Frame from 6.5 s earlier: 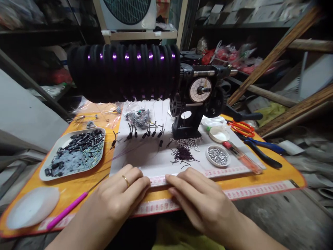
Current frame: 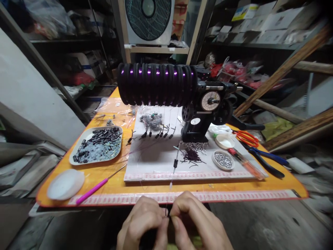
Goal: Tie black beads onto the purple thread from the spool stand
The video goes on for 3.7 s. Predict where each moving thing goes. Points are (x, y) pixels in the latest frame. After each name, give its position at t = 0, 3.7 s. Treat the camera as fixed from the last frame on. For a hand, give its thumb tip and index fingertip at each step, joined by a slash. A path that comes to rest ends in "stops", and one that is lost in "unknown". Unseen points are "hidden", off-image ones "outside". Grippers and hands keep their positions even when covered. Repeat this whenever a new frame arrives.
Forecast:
right hand: (176, 215)/(176, 227) (249, 190)/(247, 188)

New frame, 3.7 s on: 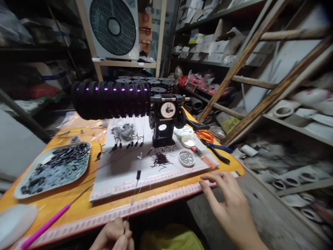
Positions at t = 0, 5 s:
right hand: (203, 180)/(203, 179) (210, 210)/(209, 221)

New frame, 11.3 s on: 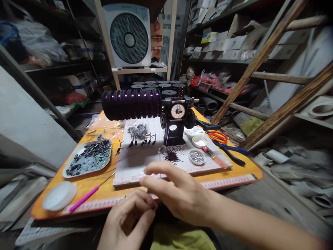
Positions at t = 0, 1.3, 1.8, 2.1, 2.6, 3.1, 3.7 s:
thin line with black beads: hidden hidden (165, 176) (162, 176) (170, 174) (165, 171) (157, 167)
purple thread: (166, 146) (167, 147) (165, 158) (165, 161) (172, 165) (165, 147) (165, 149)
left hand: (149, 206)/(151, 221) (142, 218)/(153, 215) unknown
right hand: (156, 186)/(145, 191) (146, 184)/(134, 190) (157, 219)/(156, 214) (164, 215)/(163, 220) (193, 213)/(182, 220) (149, 191)/(144, 191) (157, 207)/(150, 216)

